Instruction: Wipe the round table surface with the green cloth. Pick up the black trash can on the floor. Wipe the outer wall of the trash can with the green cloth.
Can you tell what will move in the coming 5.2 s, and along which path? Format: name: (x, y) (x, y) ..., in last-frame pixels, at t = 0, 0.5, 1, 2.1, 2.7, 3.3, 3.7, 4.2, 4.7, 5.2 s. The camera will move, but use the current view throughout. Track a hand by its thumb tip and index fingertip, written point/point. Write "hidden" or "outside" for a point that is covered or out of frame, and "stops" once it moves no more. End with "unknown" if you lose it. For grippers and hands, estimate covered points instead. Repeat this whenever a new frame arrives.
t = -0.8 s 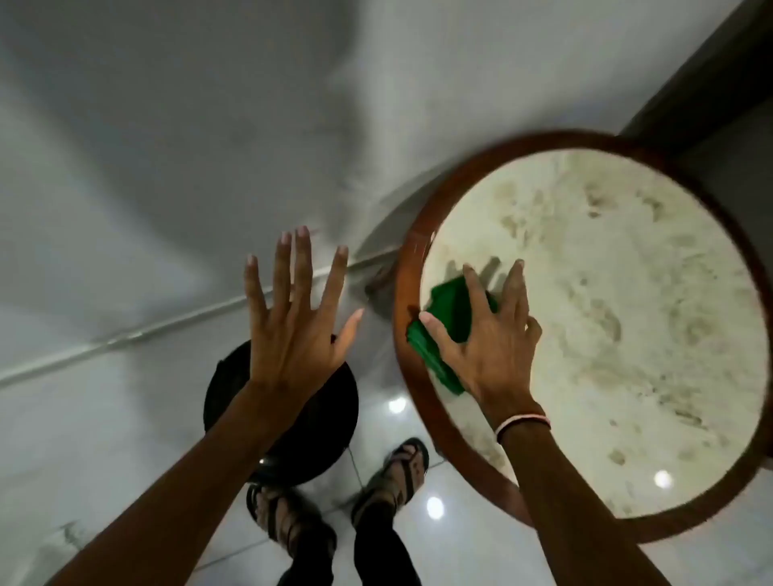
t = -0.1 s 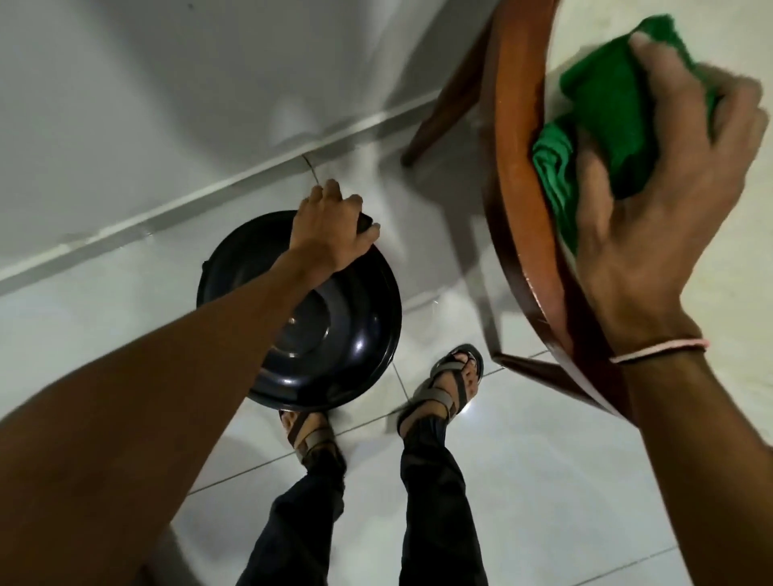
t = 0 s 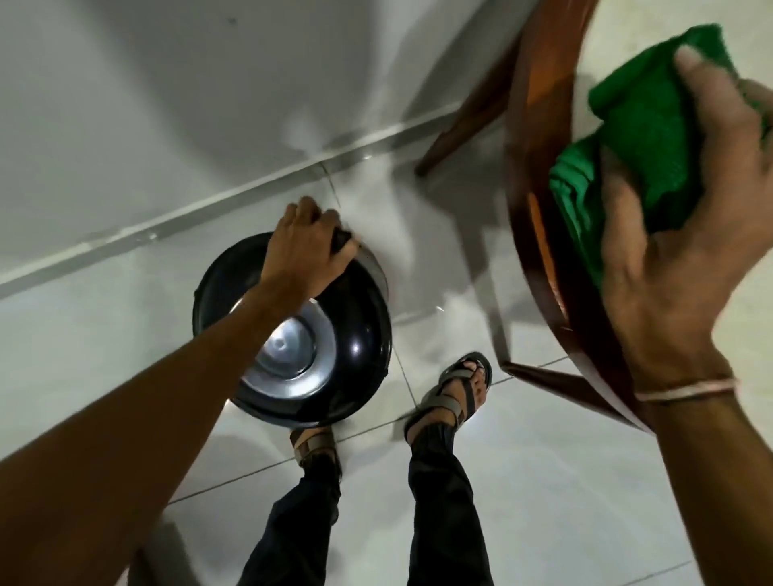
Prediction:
green cloth: (646, 145) (225, 380) (268, 323) (236, 380) (260, 330) (247, 360) (296, 305) (250, 344) (385, 315) (361, 381)
black trash can: (295, 329) (238, 376) (237, 378) (266, 364) (251, 357) (256, 362) (258, 358) (266, 353) (297, 361) (329, 394)
left hand: (355, 237)/(331, 227) (161, 381)/(125, 343) (166, 371)/(131, 333) (151, 378)/(148, 344) (106, 380)/(147, 381) (111, 384)/(152, 386) (120, 361)/(101, 331) (161, 341)/(172, 336) (248, 353)/(221, 334) (317, 423)/(262, 388)
right hand: (625, 152)/(677, 81) (217, 380)/(210, 340) (266, 326)/(256, 300) (226, 407)/(221, 357) (262, 330)/(253, 297) (208, 415)/(214, 346) (273, 327)/(288, 283) (234, 365)/(238, 320) (383, 317)/(403, 289) (353, 394)/(356, 349)

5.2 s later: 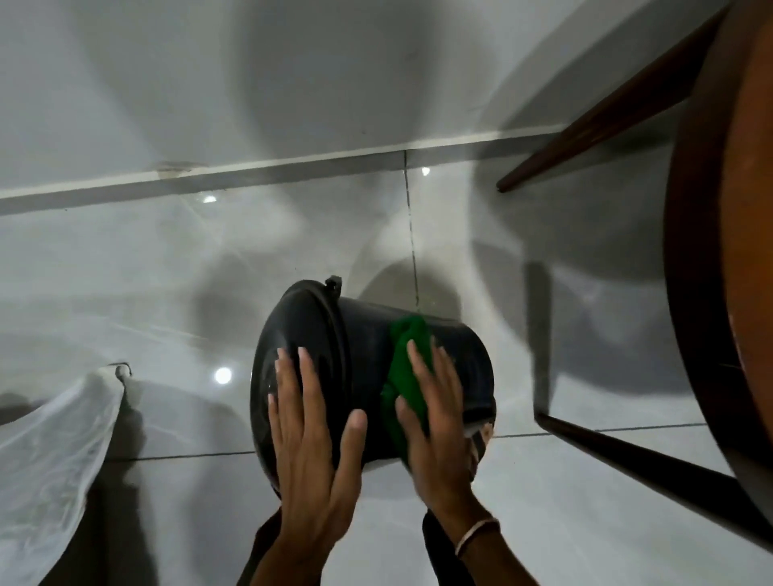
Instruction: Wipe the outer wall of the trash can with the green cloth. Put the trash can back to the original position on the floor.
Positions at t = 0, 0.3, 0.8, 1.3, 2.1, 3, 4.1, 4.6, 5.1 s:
green cloth: (408, 377) (439, 363) (438, 375) (441, 346) (397, 368) (402, 381) (535, 247) (520, 187) (545, 188)
black trash can: (368, 381) (386, 385) (387, 389) (385, 383) (373, 394) (378, 394) (380, 328) (400, 248) (390, 293)
left hand: (353, 407)/(301, 348) (366, 417)/(336, 354) (385, 448)/(339, 361) (380, 435)/(339, 347) (387, 470)/(356, 380) (382, 457)/(365, 371) (441, 235)/(405, 262) (348, 121)/(326, 109) (278, 216)/(263, 254)
right hand: (397, 389)/(409, 341) (431, 355)/(445, 335) (435, 368)/(447, 336) (444, 335)/(444, 319) (388, 368)/(374, 330) (385, 389)/(391, 346) (543, 258)/(546, 239) (473, 239)/(525, 217) (487, 232)/(546, 201)

